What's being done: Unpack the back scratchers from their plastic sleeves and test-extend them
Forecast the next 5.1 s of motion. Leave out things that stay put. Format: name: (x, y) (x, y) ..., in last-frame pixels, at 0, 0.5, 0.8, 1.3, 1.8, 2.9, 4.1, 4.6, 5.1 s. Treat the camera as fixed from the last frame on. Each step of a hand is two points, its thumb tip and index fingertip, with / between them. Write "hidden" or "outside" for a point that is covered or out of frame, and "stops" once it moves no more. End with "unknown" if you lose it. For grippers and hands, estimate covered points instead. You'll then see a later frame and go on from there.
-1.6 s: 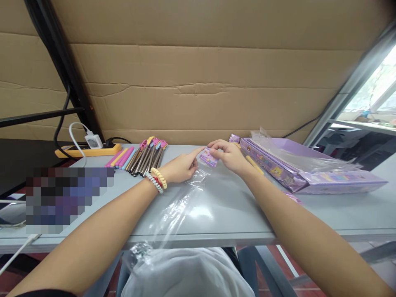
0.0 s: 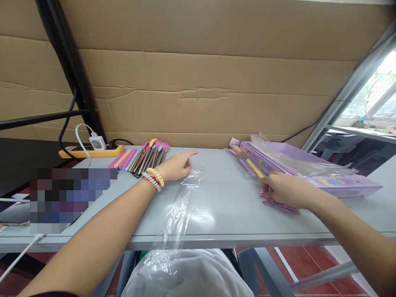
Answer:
clear plastic sleeve: (177, 218) (185, 216) (199, 199) (207, 175) (284, 124) hidden hidden hidden hidden
yellow back scratcher: (249, 162) (249, 162) (249, 162) (249, 162) (249, 162) (249, 162) hidden (208, 164) (211, 172)
clear plastic sleeve: (249, 162) (249, 162) (249, 162) (249, 162) (249, 162) hidden hidden (206, 163) (210, 172)
purple header card: (235, 143) (235, 143) (235, 143) (235, 143) (235, 143) (235, 143) hidden (179, 131) (182, 142)
left hand: (188, 168)/(197, 153) (193, 165)/(198, 150) (198, 167)/(202, 158) (177, 141)/(178, 149) (179, 139)/(178, 138) (191, 161)/(190, 165) (190, 166)/(191, 169) (190, 162)/(188, 140) (198, 170)/(199, 157)
right hand: (269, 192)/(268, 195) (210, 169)/(215, 163) (203, 165)/(207, 169) (198, 187)/(203, 154) (275, 129)/(274, 125) (236, 155)/(242, 155) unknown

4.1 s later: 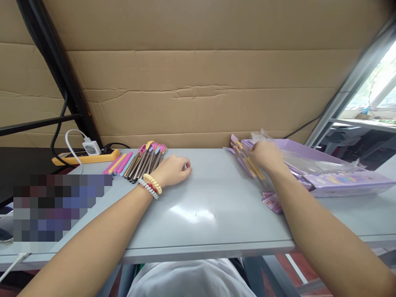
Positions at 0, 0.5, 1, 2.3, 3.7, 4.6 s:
yellow back scratcher: hidden (204, 168) (208, 177) (181, 151) (186, 153) (197, 163)
clear plastic sleeve: hidden (203, 167) (208, 177) (176, 149) (169, 149) hidden
purple header card: hidden (172, 132) (176, 144) (140, 131) (128, 130) hidden
left hand: (188, 169)/(189, 172) (188, 165)/(185, 142) (196, 172)/(198, 159) (171, 145)/(164, 142) (146, 137)/(140, 133) unknown

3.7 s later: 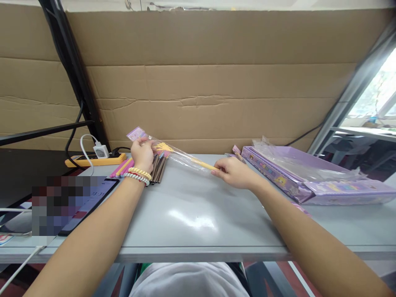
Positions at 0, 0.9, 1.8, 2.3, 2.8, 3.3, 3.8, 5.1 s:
yellow back scratcher: (189, 158) (199, 168) (202, 184) stops
clear plastic sleeve: (173, 153) hidden (212, 200) (186, 223) (192, 226) (195, 228) (204, 233) (206, 234)
purple header card: (137, 135) hidden (188, 145) (213, 168) (212, 171) (212, 171) (214, 177) (211, 179)
right hand: (212, 171)/(220, 176) (224, 167)/(233, 174) (214, 167)/(213, 171) (212, 174)/(209, 163) (217, 171)/(209, 158) (221, 167)/(213, 163) (224, 168)/(221, 169) (215, 176)/(219, 180)

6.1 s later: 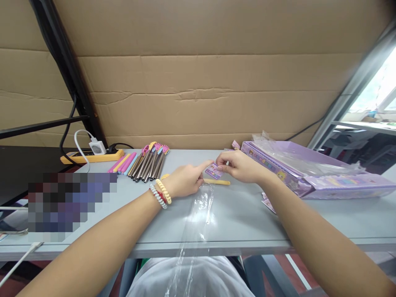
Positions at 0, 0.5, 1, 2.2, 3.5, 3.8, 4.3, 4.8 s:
clear plastic sleeve: (198, 229) (199, 231) (199, 233) (202, 233) (214, 235) (214, 236) (215, 234) (202, 231)
purple header card: (213, 171) (215, 168) (218, 176) (224, 176) (271, 196) (270, 199) stops
left hand: (201, 180)/(213, 164) (201, 180)/(212, 163) (202, 180)/(212, 161) (200, 179)/(209, 179) (199, 174)/(204, 174) (198, 169)/(202, 171) (201, 171)/(205, 173) (201, 170)/(204, 174)
right hand: (218, 166)/(222, 170) (219, 164)/(224, 168) (219, 170)/(224, 173) (224, 175)/(231, 175) (275, 191)/(275, 195) (274, 192)/(273, 195) (246, 179)/(250, 181) (209, 169)/(205, 170)

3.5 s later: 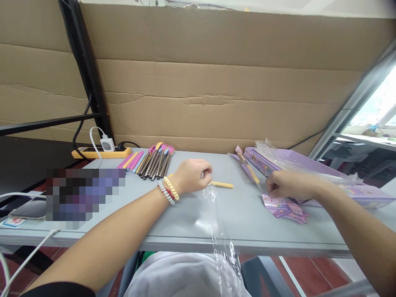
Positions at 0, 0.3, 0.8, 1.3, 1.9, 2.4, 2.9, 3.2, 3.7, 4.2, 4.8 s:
clear plastic sleeve: (218, 233) (218, 234) (219, 232) (209, 228) (207, 225) (204, 226) (202, 220) (209, 198) (207, 188) (246, 155) (301, 165)
left hand: (205, 175)/(210, 176) (205, 170)/(208, 173) (208, 173)/(211, 174) (207, 171)/(210, 175) (207, 170)/(211, 162) (207, 170)/(213, 167) (210, 174)/(210, 164) (199, 158)/(195, 149) (191, 152)/(183, 136) (201, 156)/(192, 140) (200, 177)/(199, 175)
right hand: (276, 195)/(276, 200) (276, 197)/(274, 200) (250, 183)/(253, 185) (215, 171)/(211, 172) (212, 174)/(217, 178) (213, 173)/(213, 177) (217, 165)/(217, 167) (210, 167)/(212, 157) (191, 193)/(203, 174) (231, 157)/(233, 152) (292, 163)/(293, 161)

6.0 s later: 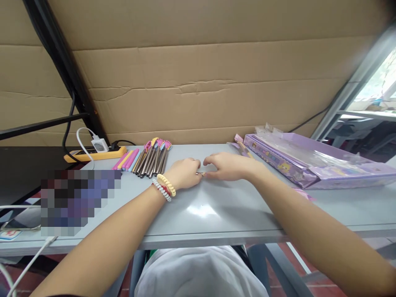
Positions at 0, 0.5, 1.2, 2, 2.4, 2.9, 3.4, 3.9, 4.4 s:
yellow back scratcher: (202, 174) (204, 175) (205, 171) (221, 147) (228, 148) (227, 151) (206, 150) (203, 155) (199, 151)
left hand: (200, 174)/(198, 171) (200, 176)/(198, 174) (200, 171)/(198, 174) (206, 154)/(203, 151) (207, 160)/(208, 162) (211, 156)/(204, 165) (198, 153)/(198, 157) (204, 157)/(204, 159) (207, 151)/(204, 154)
right hand: (207, 175)/(205, 168) (209, 179)/(208, 181) (211, 175)/(211, 176) (208, 153)/(218, 161) (208, 155)/(206, 157) (210, 153)/(211, 157) (220, 143)/(218, 146) (214, 148)/(214, 148) (219, 137)/(215, 143)

